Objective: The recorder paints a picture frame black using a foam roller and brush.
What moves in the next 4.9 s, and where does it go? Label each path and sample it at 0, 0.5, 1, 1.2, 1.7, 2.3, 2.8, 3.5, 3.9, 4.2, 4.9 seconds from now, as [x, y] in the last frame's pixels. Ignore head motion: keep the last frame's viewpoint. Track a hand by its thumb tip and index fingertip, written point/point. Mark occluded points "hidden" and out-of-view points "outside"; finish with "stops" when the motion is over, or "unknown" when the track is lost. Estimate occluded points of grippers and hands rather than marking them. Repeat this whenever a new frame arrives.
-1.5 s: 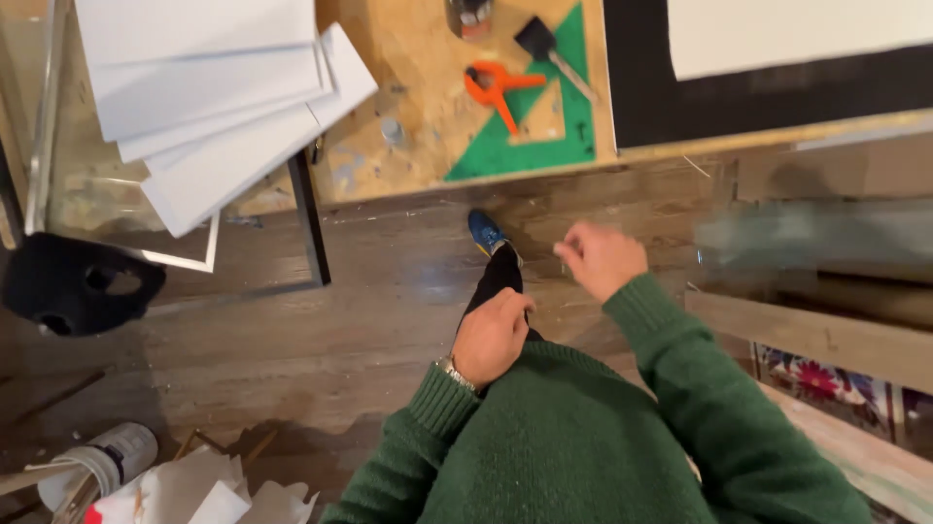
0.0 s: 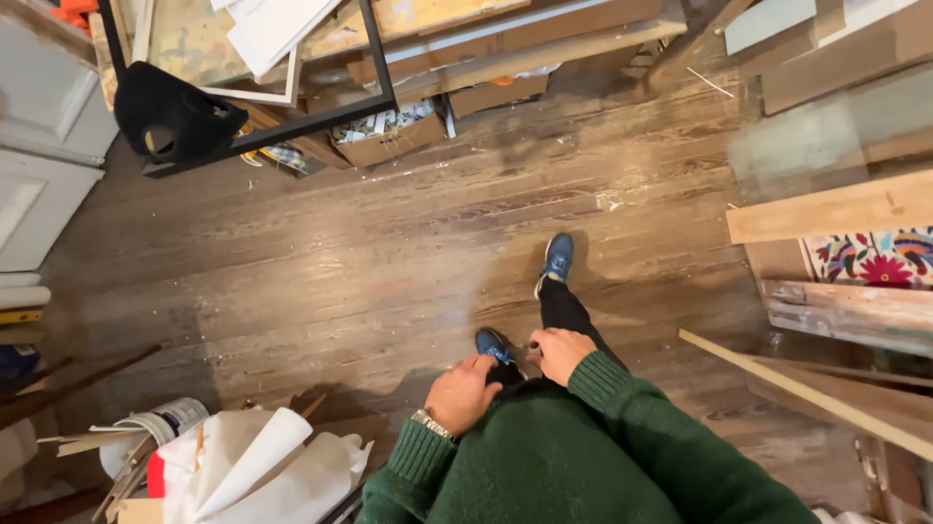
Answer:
orange plastic bag: [503, 80] [496, 82] [491, 83] [490, 84] [486, 135] [478, 106] [508, 198] [492, 197] [483, 200] [481, 202] [493, 196]
cardboard box of rags and bags: [499, 93] [499, 93] [499, 93] [499, 93] [499, 93] [499, 93] [499, 93] [499, 93] [500, 95] [506, 103] [506, 114]
cream cloth rag: hidden hidden hidden hidden hidden hidden hidden hidden [506, 78] [506, 78] [548, 89]
left hand: [497, 388]/[491, 367] [488, 290]/[457, 278] [466, 239]/[433, 227] [461, 233]/[430, 223] [487, 197]/[472, 178] [422, 175]/[432, 158] [490, 247]/[487, 239] [502, 236]/[498, 231] [495, 238]/[496, 227] [495, 237]/[496, 228] [499, 241]/[501, 236]
right hand: [530, 359]/[535, 345] [517, 214]/[520, 203] [507, 114]/[510, 109] [502, 122]/[500, 120] [501, 177]/[498, 171] [613, 111]/[607, 110] [530, 248]/[521, 218] [501, 115]/[494, 93] [505, 89]/[508, 93] [515, 135]/[509, 129] [545, 105]/[559, 77]

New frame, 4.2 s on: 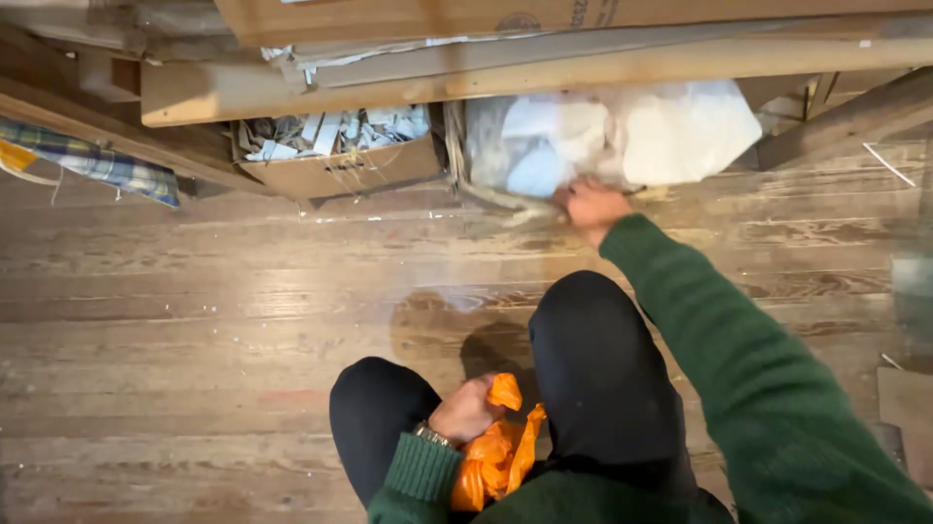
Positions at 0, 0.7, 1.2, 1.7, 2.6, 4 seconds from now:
orange plastic bag: [496, 454] [509, 472] [490, 463] [487, 457] [492, 456] [555, 171]
cardboard box of rags and bags: [569, 153] [566, 175] stops
cream cloth rag: [682, 134] [688, 147] [629, 163] stops
white plastic bag with red print: [536, 128] [536, 128] [487, 136] [515, 143] [509, 155] [527, 117]
left hand: [504, 407]/[507, 382] [512, 433]/[516, 414] [490, 441]/[497, 424] [488, 437]/[496, 418] [496, 435]/[505, 417] [574, 231]/[547, 199]
right hand: [569, 210]/[559, 197] [651, 173]/[692, 121] [482, 164]/[469, 149] [532, 192]/[521, 160] [509, 236]/[498, 225] [604, 269]/[599, 206]

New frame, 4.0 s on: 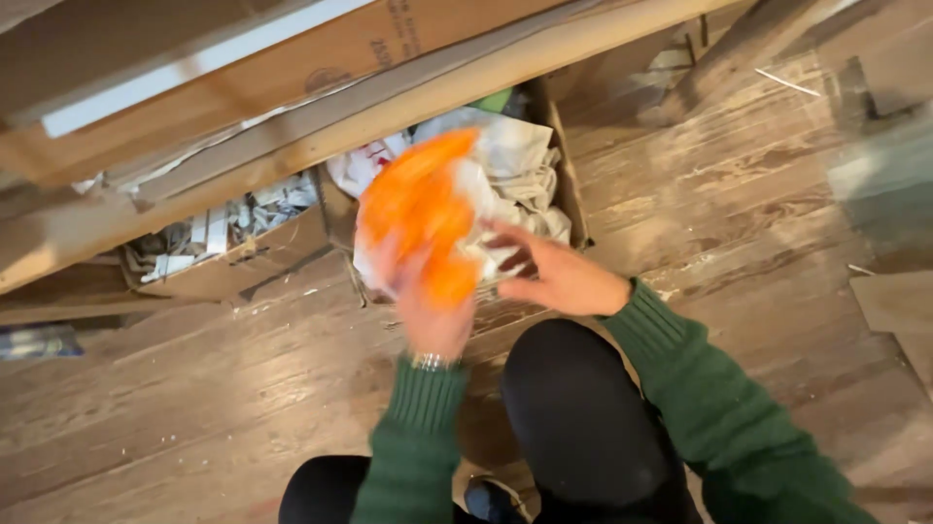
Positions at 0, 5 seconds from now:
left hand: [466, 264]/[423, 243] [624, 162]/[628, 135]
right hand: [505, 295]/[482, 231] [732, 431]/[715, 394]

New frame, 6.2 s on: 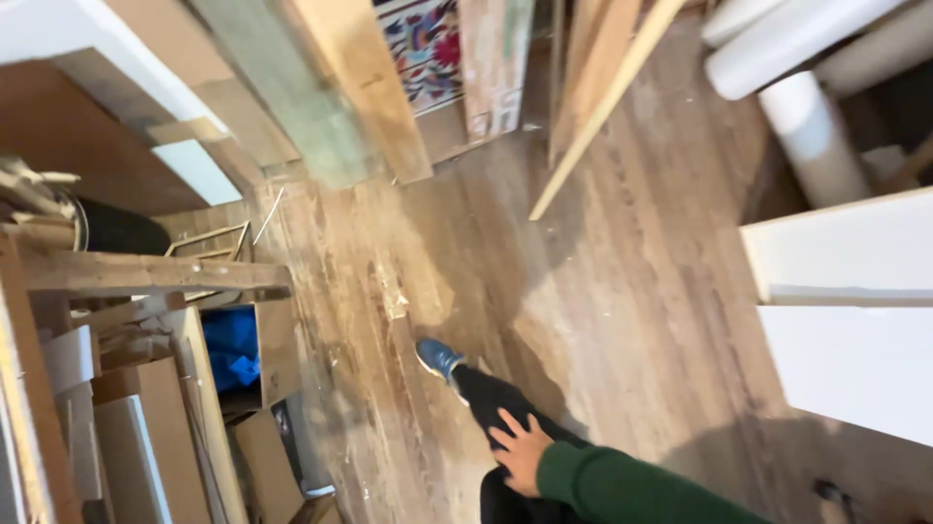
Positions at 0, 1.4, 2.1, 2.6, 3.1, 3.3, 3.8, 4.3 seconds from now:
plain white plastic bag: hidden outside outside outside outside outside [774, 302] [614, 498]

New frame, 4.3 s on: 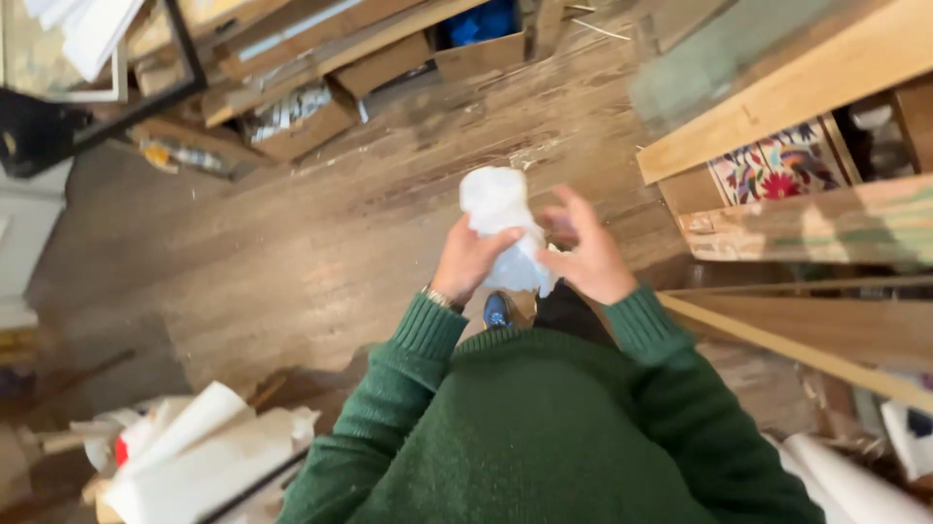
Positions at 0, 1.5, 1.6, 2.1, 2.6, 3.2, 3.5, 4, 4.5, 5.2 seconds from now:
plain white plastic bag: [503, 226] [505, 101] [488, 95] [461, 194] [467, 182] [490, 130] [536, 81] [559, 102] [504, 179] [432, 320]
left hand: [509, 229]/[504, 207] [417, 166]/[429, 163] [422, 166]/[436, 156] [455, 196]/[463, 190] [399, 193]/[404, 190] [430, 184]/[406, 166] [513, 159]/[499, 128] [513, 127]/[511, 117] [402, 195]/[397, 184] [441, 284]/[433, 280]
right hand: [547, 247]/[562, 214] [638, 61]/[593, 65] [584, 125]/[547, 126] [526, 180]/[511, 179] [589, 133]/[595, 139] [605, 112]/[597, 82] [593, 95]/[559, 64] [576, 164]/[571, 148] [558, 205]/[549, 198] [471, 114]/[468, 116]

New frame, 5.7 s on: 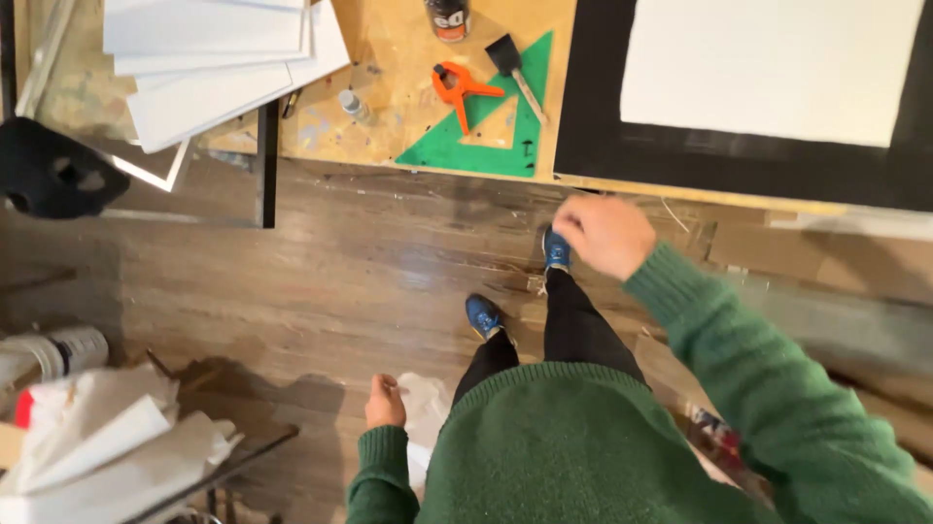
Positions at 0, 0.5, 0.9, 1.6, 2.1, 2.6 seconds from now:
used black foam brush: [515, 71] [524, 70] [545, 156] hidden hidden hidden
plain white plastic bag: [423, 422] [414, 314] [407, 284] [387, 314] [399, 352] [364, 371]
left hand: [395, 389]/[391, 381] [434, 349]/[411, 331] [411, 333]/[365, 311] [483, 390]/[479, 335] [387, 421]/[375, 388] [356, 437]/[329, 411]
right hand: [556, 223]/[562, 220] [537, 91]/[560, 85] [546, 182]/[544, 181] [437, 306]/[433, 300] [447, 301]/[446, 297] [414, 312]/[406, 307]

